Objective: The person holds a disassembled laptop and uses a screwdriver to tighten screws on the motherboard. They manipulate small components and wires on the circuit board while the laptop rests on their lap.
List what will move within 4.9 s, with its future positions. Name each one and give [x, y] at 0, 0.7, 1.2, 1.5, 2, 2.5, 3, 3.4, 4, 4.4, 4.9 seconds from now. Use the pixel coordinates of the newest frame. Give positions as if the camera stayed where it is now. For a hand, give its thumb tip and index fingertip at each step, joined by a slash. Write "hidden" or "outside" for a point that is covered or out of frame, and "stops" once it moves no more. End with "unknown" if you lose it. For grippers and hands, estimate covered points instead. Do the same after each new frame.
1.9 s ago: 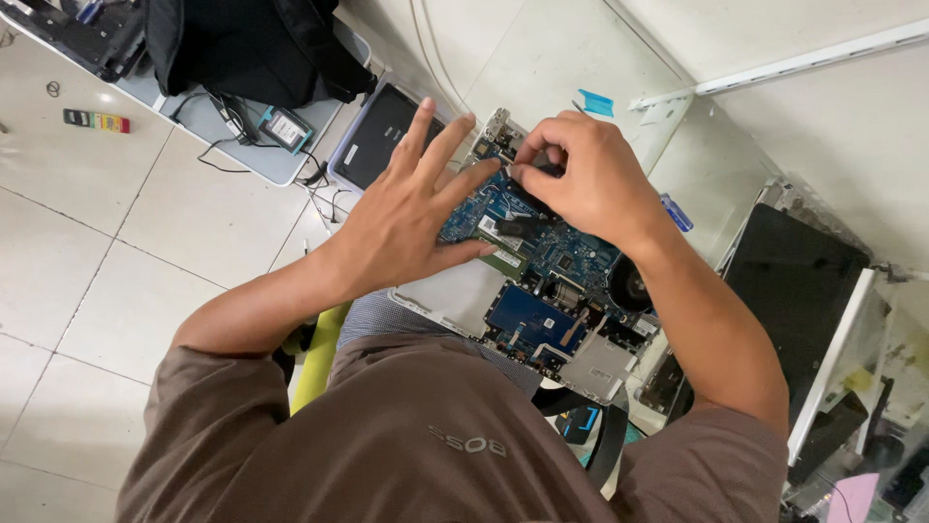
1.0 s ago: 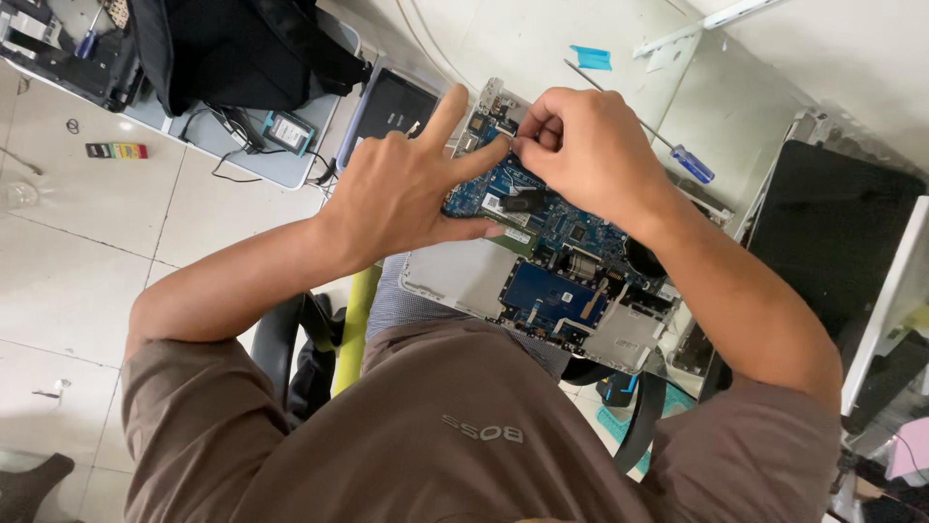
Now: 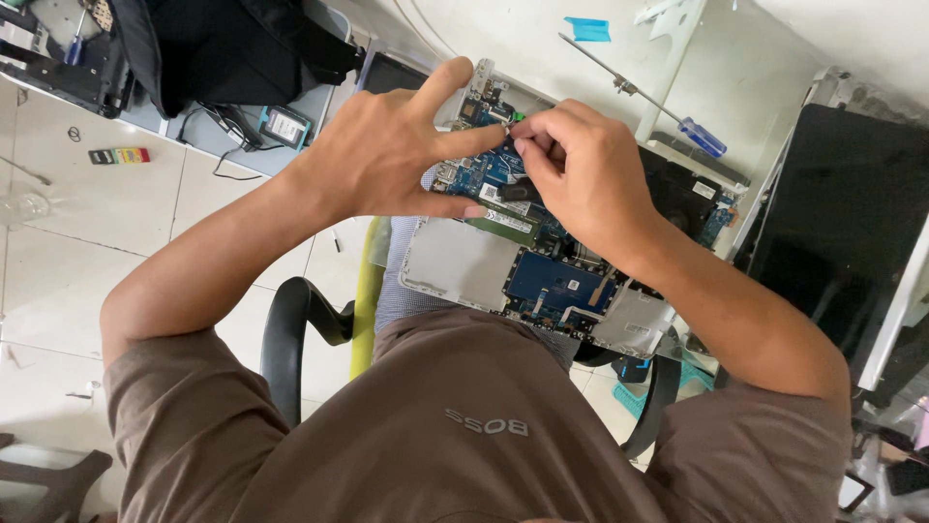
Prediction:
open laptop base with blue motherboard: [559, 222] [558, 223] [553, 221] [554, 220] [552, 223] [573, 230] [561, 248] [554, 247] [598, 213] [606, 220] [601, 226]
left hand: [487, 217]/[502, 139] [489, 219]/[494, 132] [487, 219]/[496, 134] [486, 217]/[500, 137] [486, 220]/[487, 133] [479, 240]/[489, 100] [486, 296]/[434, 188] [487, 312]/[430, 211] [545, 309]/[476, 224] [532, 324]/[489, 274] [524, 332]/[492, 278]
right hand: [522, 149]/[519, 146] [515, 153]/[509, 148] [516, 152]/[505, 146] [513, 153]/[504, 144] [518, 159]/[510, 151] [562, 364]/[544, 352] [604, 335]/[580, 351] [596, 331]/[602, 316] [620, 295]/[653, 263] [580, 297]/[576, 283] [517, 277]/[516, 272]

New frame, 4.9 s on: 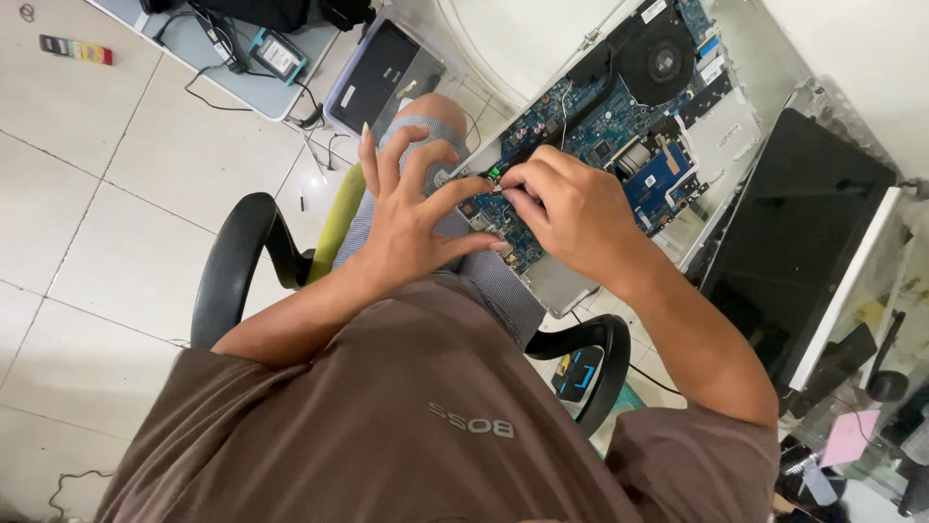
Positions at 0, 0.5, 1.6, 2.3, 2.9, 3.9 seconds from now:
right hand: [511, 201]/[511, 194] [515, 199]/[510, 192] [503, 184]/[501, 179] [502, 178]/[499, 181] [506, 194]/[504, 190] [506, 191]/[507, 190]

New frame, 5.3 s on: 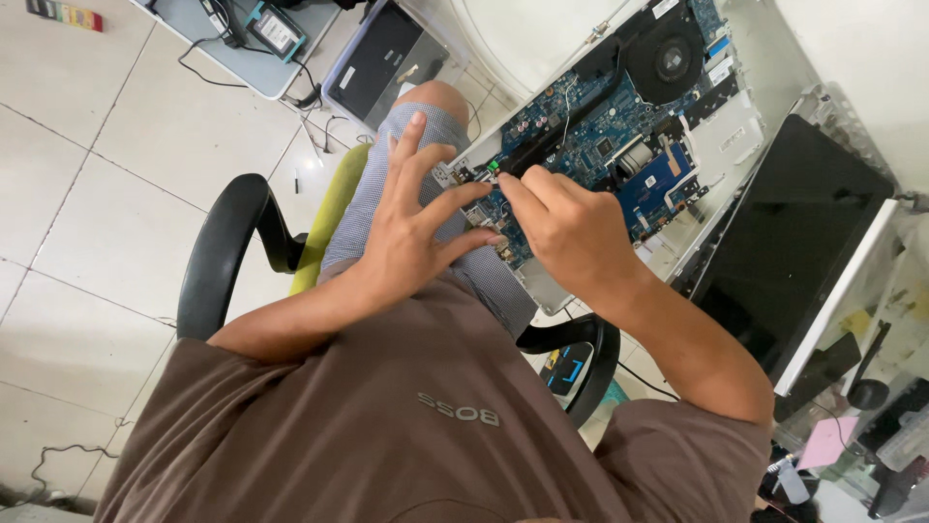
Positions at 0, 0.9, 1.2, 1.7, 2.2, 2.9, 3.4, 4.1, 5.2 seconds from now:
open laptop base with blue motherboard: [607, 144] [607, 144] [606, 144] [606, 140] [608, 139] [604, 143] [583, 135] [591, 153] [588, 145]
left hand: [501, 236]/[486, 194] [501, 236]/[492, 186] [503, 239]/[491, 183] [504, 239]/[490, 186] [502, 240]/[490, 183] [481, 327]/[554, 223] unknown
right hand: [514, 196]/[501, 184] [515, 192]/[501, 188] [511, 188]/[502, 185] [513, 184]/[503, 184] [514, 183]/[507, 184] [521, 190]/[512, 188] [502, 182]/[502, 172] [493, 176]/[499, 175] [498, 176]/[509, 180]

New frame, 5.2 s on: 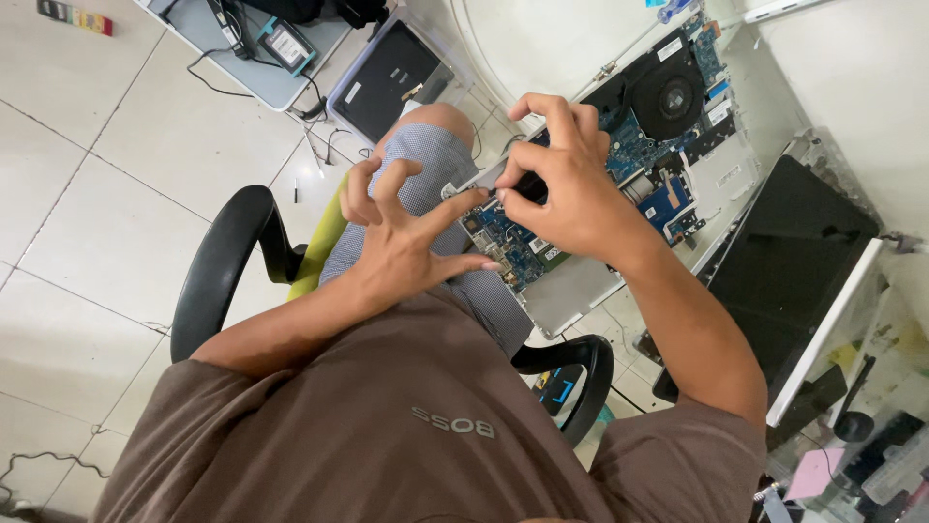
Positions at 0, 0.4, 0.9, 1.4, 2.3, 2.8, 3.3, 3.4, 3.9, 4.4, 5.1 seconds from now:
open laptop base with blue motherboard: [595, 174] [593, 186] [575, 180] [568, 168] [547, 256] [533, 238] [549, 233] [553, 225] [561, 230] [561, 220] [561, 219]
blue-handled screwdriver: [646, 32] [646, 32] [646, 32] [646, 32] [646, 32] [621, 15] [648, 6] outside stops
left hand: [504, 274]/[472, 214] [500, 292]/[502, 296] [501, 278]/[501, 290] [461, 209]/[463, 229] [438, 162]/[381, 183] [596, 60]/[569, 14] [547, 65]/[544, 26] [511, 132]/[511, 80] [507, 202]/[500, 127] [513, 184]/[516, 88] [512, 184]/[507, 69]
right hand: [507, 199]/[517, 204] [532, 196]/[530, 176] [705, 152]/[753, 124] [701, 154]/[715, 145] [629, 378]/[655, 335] [602, 363]/[647, 337] [621, 352]/[656, 331] [624, 345]/[657, 323] [619, 364]/[663, 333] [603, 365]/[657, 330] [601, 362]/[642, 324]

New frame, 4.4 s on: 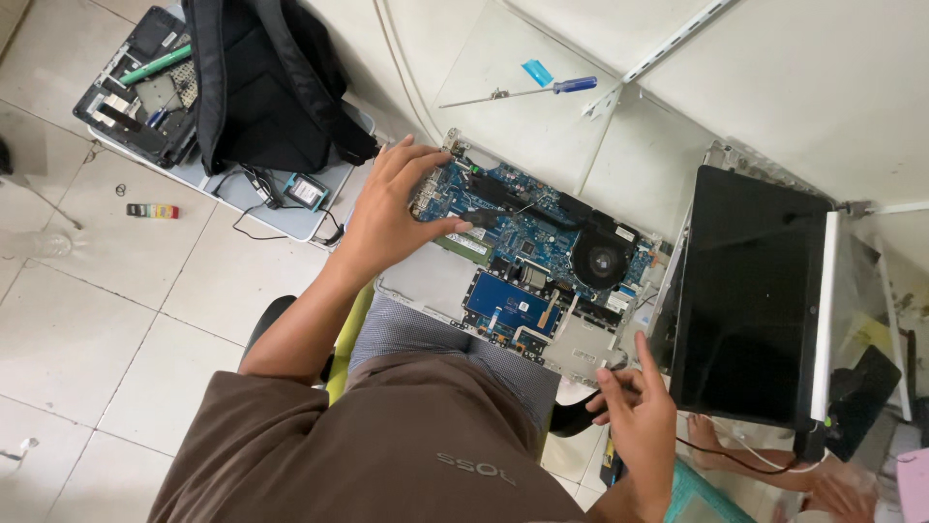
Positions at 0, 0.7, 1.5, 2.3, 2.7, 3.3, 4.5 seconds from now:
open laptop base with blue motherboard: [521, 257] [521, 257] [518, 255] [497, 251] [519, 249] [510, 268] [448, 303]
black laptop screen panel: [755, 296] [755, 296] [755, 296] [744, 281] [762, 290] [802, 225] [531, 190]
left hand: [469, 236]/[452, 167] [469, 236]/[442, 157] [465, 225]/[444, 154] [393, 298]/[382, 292] [467, 310]/[416, 345] [481, 313]/[454, 309] [395, 350]/[382, 342]
right hand: [604, 382]/[647, 340] [602, 381]/[632, 338] [784, 462]/[836, 466] [845, 288]/[851, 342] [860, 300]/[842, 320] [919, 215]/[901, 223] [562, 155]/[565, 163]

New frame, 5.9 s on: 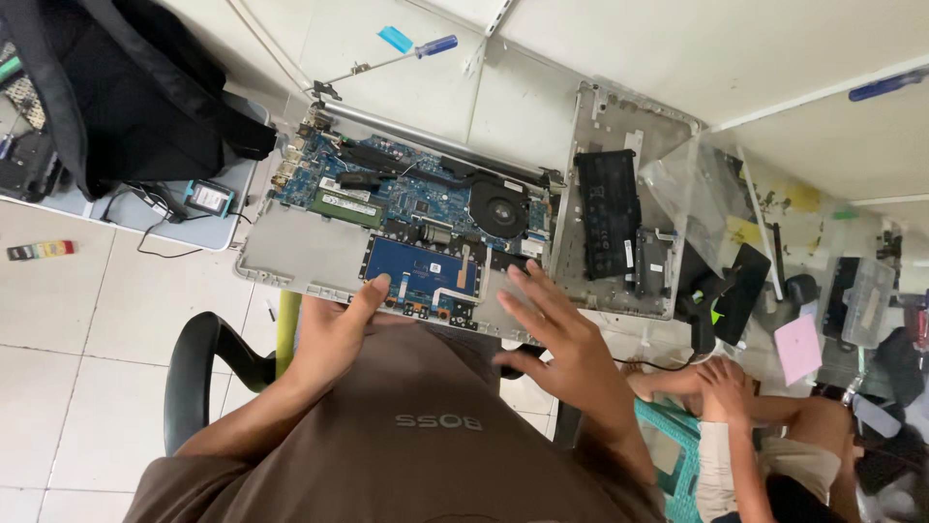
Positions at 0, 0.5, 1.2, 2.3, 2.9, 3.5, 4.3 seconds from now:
open laptop base with blue motherboard: [404, 221] [406, 224] [415, 185] [412, 227] [401, 214] stops
left hand: [388, 296]/[369, 269] [397, 275]/[388, 261] [365, 207]/[374, 219] [315, 301]/[277, 257] [330, 302]/[281, 250] [308, 137]/[316, 111] [317, 143]/[319, 119]
right hand: [495, 367]/[498, 304] [537, 305]/[516, 286] [572, 250]/[569, 233] [491, 339]/[488, 313] [502, 323]/[503, 294] [379, 149]/[370, 125] [349, 137]/[348, 131]

